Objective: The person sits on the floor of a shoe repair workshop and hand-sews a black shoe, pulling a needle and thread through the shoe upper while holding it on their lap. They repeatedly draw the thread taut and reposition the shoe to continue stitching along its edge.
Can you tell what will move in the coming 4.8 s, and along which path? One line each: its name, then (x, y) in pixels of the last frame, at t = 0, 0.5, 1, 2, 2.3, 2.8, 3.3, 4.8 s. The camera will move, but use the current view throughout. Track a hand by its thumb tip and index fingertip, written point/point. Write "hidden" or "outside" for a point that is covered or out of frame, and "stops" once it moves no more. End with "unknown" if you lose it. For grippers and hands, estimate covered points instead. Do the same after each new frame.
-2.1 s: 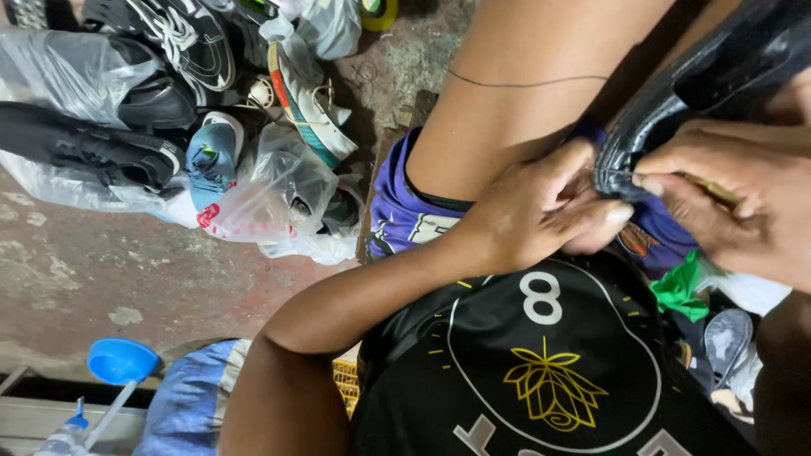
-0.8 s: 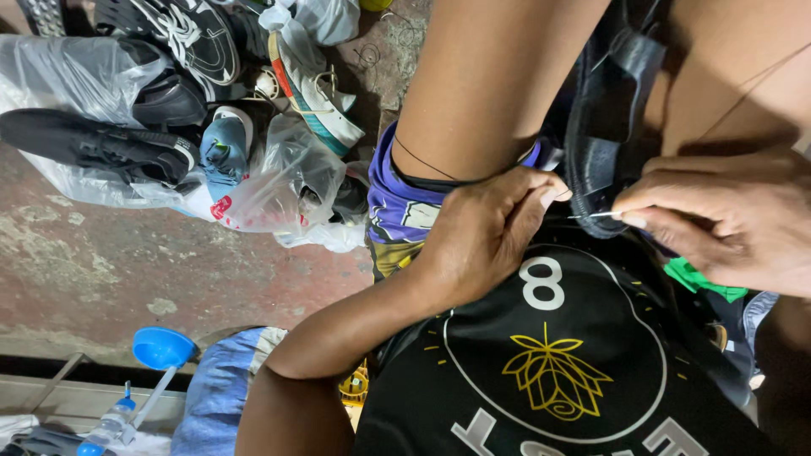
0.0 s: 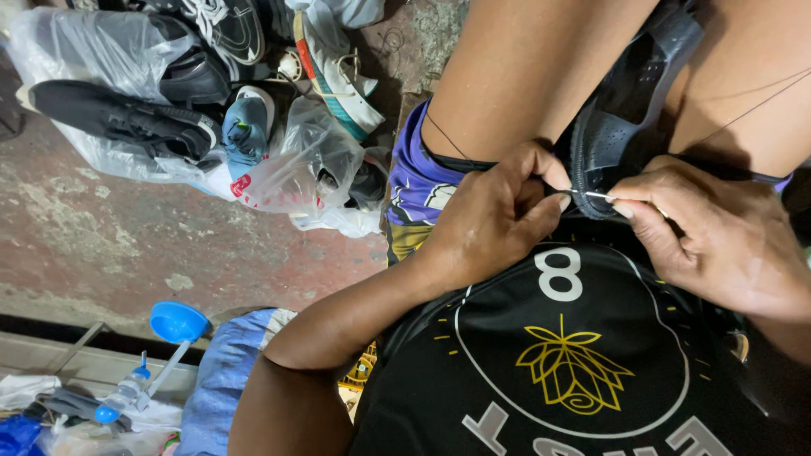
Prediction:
black sandal: (630, 95) (626, 101) (626, 103) (642, 81) (653, 88) (639, 87) (641, 82) (636, 92)
stitching awl: (611, 198) (592, 200) hidden hidden (732, 181) outside hidden (632, 196)
black thread: (450, 142) (449, 141) (445, 145) (762, 82) outside (680, 215) (763, 112) (617, 170)
left hand: (559, 205)/(552, 192) (559, 206)/(549, 194) (578, 209)/(564, 193) (643, 210)/(656, 181) (607, 177)/(621, 143) (599, 222)/(646, 130) (626, 257)/(665, 100) (494, 166)/(436, 194)
right hand: (621, 208)/(624, 191) (616, 205)/(638, 202) (628, 220)/(682, 217) (654, 226)/(715, 214) (644, 224)/(700, 132) (721, 244)/(710, 235) (728, 163)/(727, 141) (560, 206)/(590, 155)

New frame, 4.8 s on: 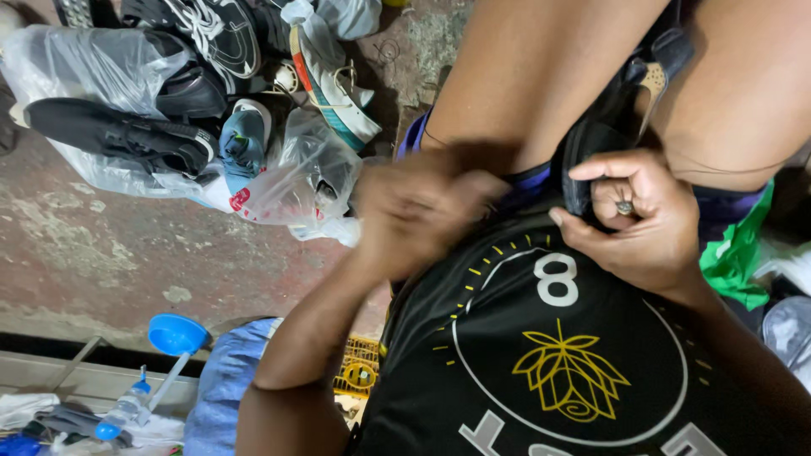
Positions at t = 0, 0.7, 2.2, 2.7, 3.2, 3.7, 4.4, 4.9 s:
black sandal: (623, 108) (619, 114) (632, 92) (628, 84) (638, 45) outside (792, 10) (705, 75)
stitching awl: (623, 206) (656, 220) (596, 164) (670, 181) (758, 203) (729, 200) (684, 196) (647, 228)
black thread: (608, 184) (634, 192) (653, 131) (686, 54) (660, 189) (477, 159) stops
left hand: (491, 183)/(435, 210) (555, 212)/(532, 191) (571, 216)/(529, 200) (580, 211)/(513, 198) (583, 203)/(546, 155) (634, 229)/(652, 154) (652, 212)/(640, 124) (624, 242)/(596, 166)
right hand: (555, 216)/(581, 168) (606, 257)/(645, 165) (595, 177)/(605, 192) (611, 118)/(618, 150) (751, 195)/(742, 202) outside (701, 208)/(693, 164) (662, 231)/(639, 194)

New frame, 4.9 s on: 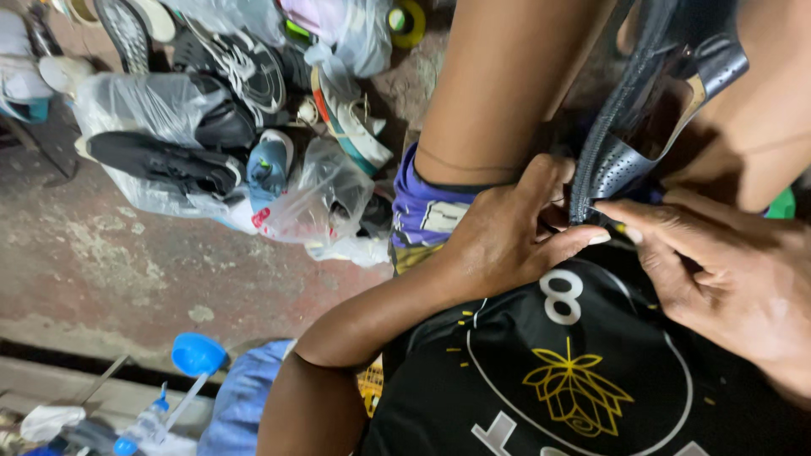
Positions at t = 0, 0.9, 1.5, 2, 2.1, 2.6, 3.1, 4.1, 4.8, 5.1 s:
black sandal: (653, 89) (626, 110) (638, 131) (636, 115) (629, 119) (627, 119) (616, 110) (639, 115) (625, 125) (617, 124)
stitching awl: (621, 228) (596, 228) (605, 246) (638, 236) (645, 234) (635, 239) (625, 226) (600, 233) (586, 230) (579, 229)
black thread: (463, 166) (463, 166) (463, 166) (463, 166) (463, 166) (463, 166) (463, 166) (446, 182) (447, 180) (539, 223)
left hand: (599, 241)/(569, 173) (583, 250)/(543, 212) (592, 265)/(566, 228) (582, 261)/(569, 232) (579, 259)/(573, 227) (578, 256)/(567, 222) (571, 251)/(572, 215) (541, 243)/(524, 220) (529, 220)/(536, 206) (540, 234)/(531, 218)
right hand: (635, 231)/(611, 197) (622, 234)/(599, 213) (636, 256)/(614, 235) (612, 228)/(619, 222) (603, 224)/(613, 217) (592, 228)/(601, 222) (568, 215)/(573, 205) (630, 243)/(603, 232) (600, 243)/(594, 223) (592, 238)/(589, 221)

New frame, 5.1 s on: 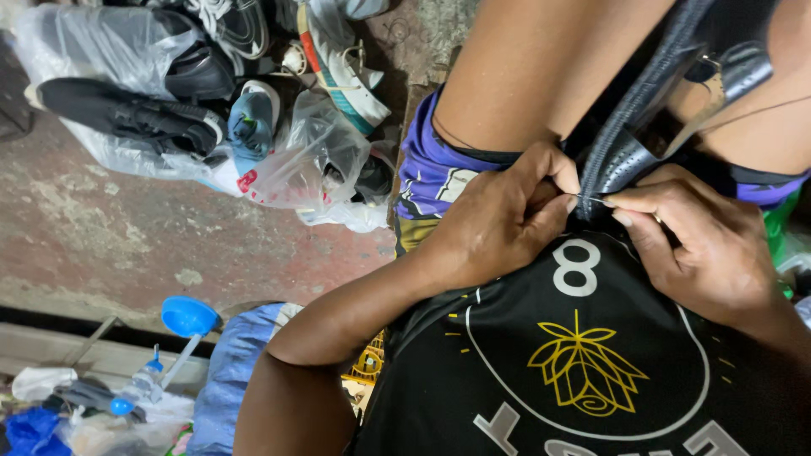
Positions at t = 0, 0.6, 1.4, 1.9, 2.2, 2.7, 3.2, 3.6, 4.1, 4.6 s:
black sandal: (672, 82) (675, 85) (688, 63) (706, 47) (706, 47) (706, 47) (687, 62) (700, 47) (697, 56) (718, 68)
stitching awl: (606, 201) (593, 207) (638, 221) (665, 229) (707, 238) (651, 210) (657, 199) (790, 250) (697, 250) (622, 250)
black thread: (568, 196) (571, 202) (625, 205) (667, 224) (640, 205) (556, 150) (572, 153) (655, 218) (610, 261) (604, 234)
left hand: (565, 207)/(556, 189) (566, 205)/(560, 187) (605, 225)/(580, 144) (652, 231)/(678, 200) (632, 196)/(643, 179) (559, 162)/(593, 109) (572, 155)/(591, 115) (630, 262)/(693, 149) (642, 274)/(665, 121) (621, 239)/(663, 143)
right hand: (619, 211)/(618, 193) (605, 209)/(638, 210) (690, 214)/(717, 219) (663, 241)/(715, 234) (649, 270)/(673, 216) (613, 217)/(631, 184) (639, 198)/(649, 165) (702, 246)/(703, 235) (768, 154)/(784, 123) (668, 237)/(657, 198)

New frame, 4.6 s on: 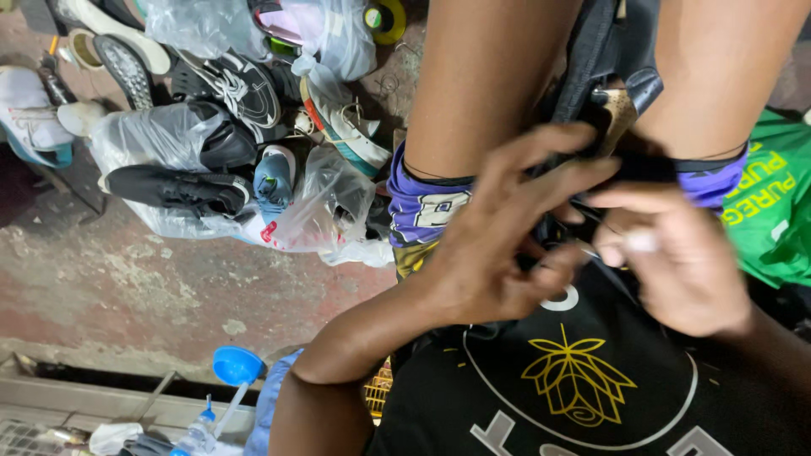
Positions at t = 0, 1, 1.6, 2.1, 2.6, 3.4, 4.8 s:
black sandal: (606, 82) (581, 84) (591, 76) (594, 99) (572, 101) (576, 79) (614, 64)
stitching awl: (598, 253) (581, 201) (590, 208) (620, 207) (644, 217) (666, 161) (670, 206)
black thread: (577, 241) (543, 202) (555, 204) (565, 207) (496, 185) (582, 212) (432, 168)
left hand: (571, 242)/(571, 152) (470, 185)/(443, 160) (525, 214)/(498, 222) (471, 178)/(473, 203) (505, 219)/(499, 189) (518, 222)/(480, 209) (585, 220)/(554, 164)
right hand: (639, 236)/(620, 199) (521, 234)/(535, 169) (546, 246)/(555, 152) (581, 231)/(600, 192) (623, 207)/(632, 171) (663, 184)/(649, 172) (713, 228)/(694, 199)

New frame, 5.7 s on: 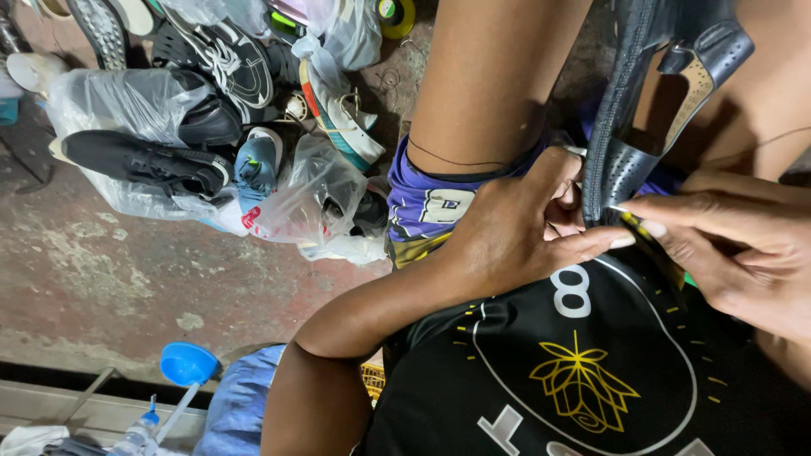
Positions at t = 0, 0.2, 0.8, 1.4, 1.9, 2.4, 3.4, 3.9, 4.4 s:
black sandal: (659, 82) (660, 88) (669, 40) (652, 114) (651, 121) (641, 115) (639, 111) (636, 114) (637, 119)
stitching awl: (636, 223) (636, 220) (652, 201) (648, 243) (641, 243) (659, 237) (656, 233) (655, 233) (608, 233)
left hand: (620, 244)/(585, 178) (612, 244)/(583, 191) (619, 248)/(586, 177) (622, 269)/(595, 218) (626, 264)/(599, 202) (610, 262)/(586, 199) (602, 261)/(584, 192) (593, 246)/(578, 202) (559, 238)/(544, 208)
right hand: (653, 223)/(629, 197) (660, 221)/(633, 197) (693, 208)/(649, 182) (672, 255)/(635, 226) (653, 236)/(634, 219) (624, 229)/(635, 229) (615, 231)/(623, 230) (621, 236)/(617, 236) (628, 247)/(615, 236)

